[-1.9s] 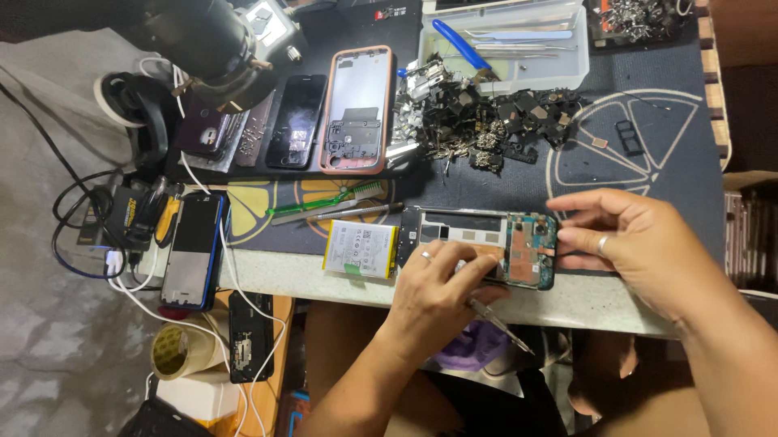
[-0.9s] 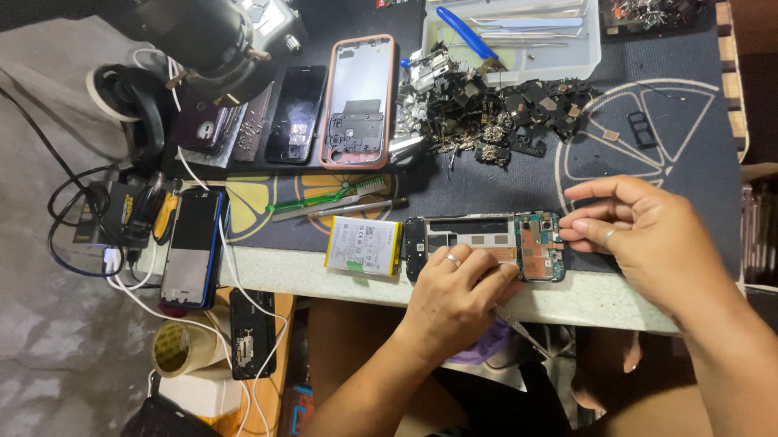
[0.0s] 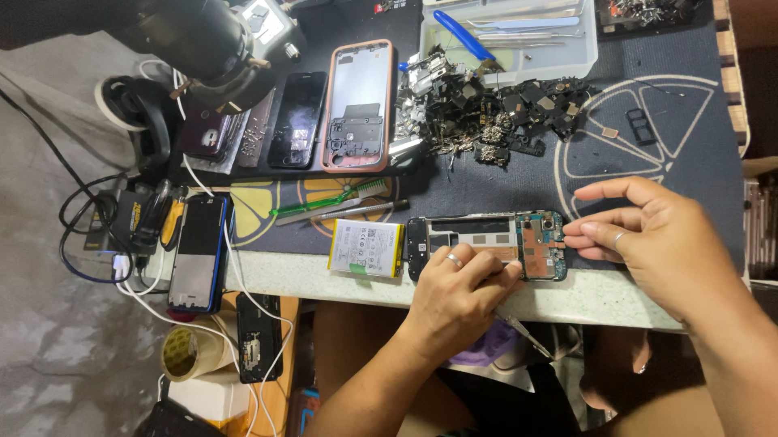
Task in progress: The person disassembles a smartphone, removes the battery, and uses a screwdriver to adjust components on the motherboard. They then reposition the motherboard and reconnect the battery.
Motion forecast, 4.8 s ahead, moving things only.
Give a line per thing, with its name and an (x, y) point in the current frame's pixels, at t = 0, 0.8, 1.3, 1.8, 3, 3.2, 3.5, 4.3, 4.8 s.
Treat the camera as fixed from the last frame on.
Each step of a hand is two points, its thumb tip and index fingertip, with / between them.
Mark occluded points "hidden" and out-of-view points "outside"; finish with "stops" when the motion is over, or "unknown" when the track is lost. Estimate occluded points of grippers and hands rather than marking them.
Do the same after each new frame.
green motherboard with copper shield: (541, 245) (542, 246) (555, 253) (543, 248) (539, 247) (538, 248) (541, 248) stops
metal tweezers: (520, 330) (523, 332) (540, 359) (535, 349) (537, 345) (539, 344) (541, 343) (545, 336) (545, 324)
left hand: (504, 285)/(518, 267) (515, 286)/(521, 267) (534, 296)/(540, 277) (521, 290)/(536, 269) (512, 294)/(524, 268) (513, 294)/(525, 266) (513, 295)/(528, 269) (514, 290)/(530, 272) (514, 288)/(532, 268)
right hand: (586, 222)/(580, 197) (571, 235)/(578, 199) (586, 231)/(589, 197) (584, 240)/(577, 207) (576, 241)/(569, 212) (574, 240)/(567, 209) (568, 253)/(560, 213) (550, 265)/(549, 219) (557, 266)/(550, 217)

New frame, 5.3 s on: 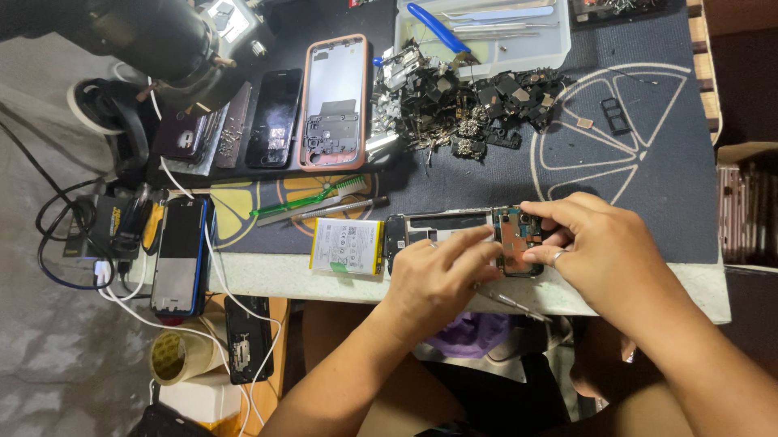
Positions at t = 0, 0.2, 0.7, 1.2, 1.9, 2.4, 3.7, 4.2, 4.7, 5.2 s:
metal tweezers: (506, 301) (503, 294) (509, 289) (507, 294) (514, 292) (520, 289) (518, 281) (511, 276) (520, 286) (519, 288)
left hand: (494, 272)/(500, 247) (494, 273)/(496, 238) (499, 271)/(503, 241) (489, 274)/(504, 259) (486, 272)/(504, 259) (486, 267)/(502, 255) (481, 265)/(510, 227) (478, 259)/(506, 215) (486, 264)/(506, 234) (496, 265)/(506, 248)
right hand: (534, 255)/(527, 208) (533, 254)/(525, 207) (535, 254)/(528, 208) (535, 256)/(529, 211) (537, 256)/(529, 207) (525, 258)/(520, 207) (530, 256)/(529, 205) (529, 261)/(518, 207) (525, 263)/(522, 208) (519, 264)/(515, 208)

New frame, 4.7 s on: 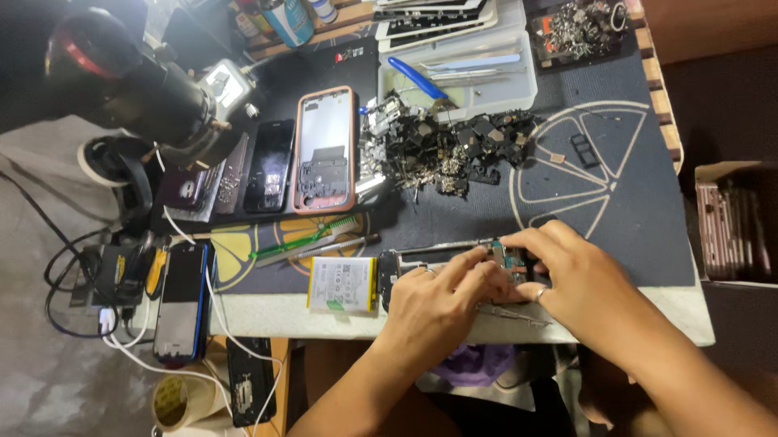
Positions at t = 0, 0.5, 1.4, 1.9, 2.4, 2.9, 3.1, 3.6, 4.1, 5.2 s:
opened smartphone chassis: (455, 276) (450, 277) (454, 278) (457, 281) (457, 284) (454, 271) (469, 257) (452, 222) (430, 231) (427, 230)
green motherboard with copper shield: (503, 269) (498, 268) (503, 269) (506, 278) (507, 280) (506, 267) (526, 250) (516, 229) (490, 233) (485, 234)
metal tweezers: (507, 314) (506, 317) (509, 326) (510, 335) (509, 349) (510, 351) (502, 364) (420, 293) (413, 263) (406, 264)
left hand: (474, 294)/(489, 265) (483, 295)/(490, 278) (484, 298)/(494, 266) (491, 299)/(497, 277) (488, 319)/(496, 289) (496, 308)/(495, 286) (489, 311)/(488, 295) (452, 274)/(456, 282) (455, 243)/(451, 239) (451, 245)/(447, 244)
right hand: (511, 290)/(503, 238) (506, 291)/(497, 237) (503, 281)/(508, 231) (499, 285)/(516, 240) (497, 289)/(510, 240) (492, 276)/(493, 244) (513, 261)/(505, 233) (509, 226)/(509, 202) (481, 235)/(482, 207) (472, 239)/(478, 213)

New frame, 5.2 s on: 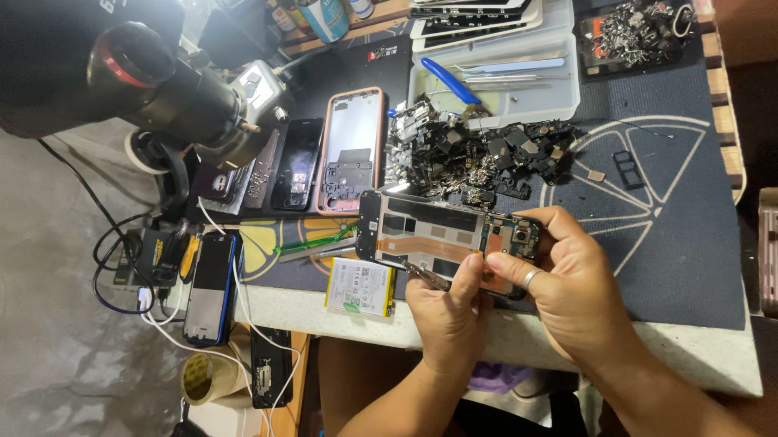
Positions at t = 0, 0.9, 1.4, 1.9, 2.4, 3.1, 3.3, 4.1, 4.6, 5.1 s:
opened smartphone chassis: (449, 242) (444, 245) (447, 243) (448, 242) (482, 238) (504, 326) (498, 287) (491, 274) stops
green motherboard with copper shield: (511, 252) (504, 256) (506, 254) (506, 255) (550, 226) (527, 271) (489, 226) (473, 222) stops
metal tweezers: (424, 274) (419, 279) (425, 274) (424, 274) (437, 291) (473, 303) (450, 266) (435, 244) (427, 244) (428, 247)
left hand: (472, 260)/(469, 258) (467, 260)/(463, 251) (471, 262)/(468, 259) (469, 261)/(466, 254) (479, 296)/(478, 313) (499, 309)/(496, 276) (483, 271)/(481, 258) (475, 241)/(462, 225) stops
right hand: (495, 257)/(505, 229) (489, 261)/(498, 233) (492, 257)/(503, 228) (489, 260)/(502, 235) (526, 233)/(529, 201) (526, 299)/(505, 212) (507, 244)/(523, 180) (497, 235)/(505, 205) stops

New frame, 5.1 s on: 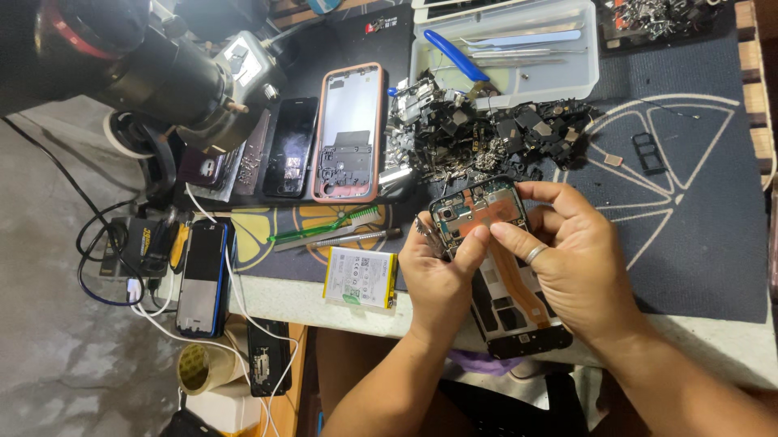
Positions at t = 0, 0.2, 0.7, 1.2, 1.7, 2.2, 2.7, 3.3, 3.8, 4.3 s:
opened smartphone chassis: (501, 268) (501, 270) (496, 277) (497, 281) (490, 281) (487, 283) (487, 281) (486, 282) (486, 278) (497, 283)
green motherboard with copper shield: (480, 215) (479, 216) (480, 224) (483, 226) (477, 228) (477, 232) (479, 229) (472, 232) (471, 228) (486, 219)
metal tweezers: (432, 238) (430, 239) (425, 241) (423, 236) (417, 236) (412, 245) (414, 249) (409, 252) (408, 253) (424, 238)
left hand: (483, 231)/(468, 215) (483, 231)/(470, 215) (486, 238)/(473, 219) (497, 245)/(479, 214) (486, 248)/(481, 221) (487, 249)/(476, 220) (480, 247)/(477, 223) (475, 246)/(472, 222) (474, 244)/(471, 219) (471, 243)/(436, 194)
right hand: (502, 229)/(511, 191) (502, 229)/(510, 193) (501, 230)/(509, 205) (504, 227)/(510, 214) (496, 234)/(507, 224) (494, 235)/(504, 227) (500, 237)/(501, 218) (489, 245)/(497, 212) (488, 241)/(497, 203) (513, 233)/(503, 198)

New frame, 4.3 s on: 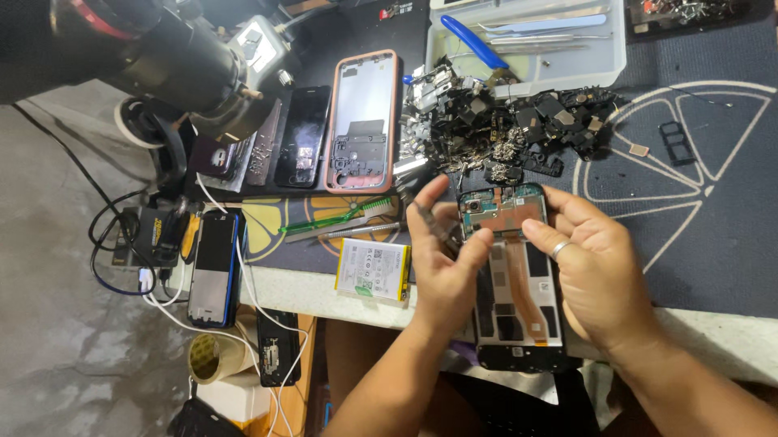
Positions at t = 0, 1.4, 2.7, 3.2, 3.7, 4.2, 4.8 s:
metal tweezers: (438, 231) (442, 246) (458, 229) (460, 228) (460, 223) (460, 227) (458, 216)
left hand: (487, 236)/(451, 185) (491, 228)/(453, 203) (500, 236)/(468, 189) (502, 237)/(468, 192) (498, 235)/(470, 190) (500, 238)/(471, 191) (485, 233)/(463, 181)
right hand: (531, 226)/(520, 189) (530, 225)/(527, 185) (518, 236)/(518, 186) (514, 243)/(516, 182) (515, 238)/(520, 183) (512, 241)/(516, 183) (521, 235)/(520, 179)

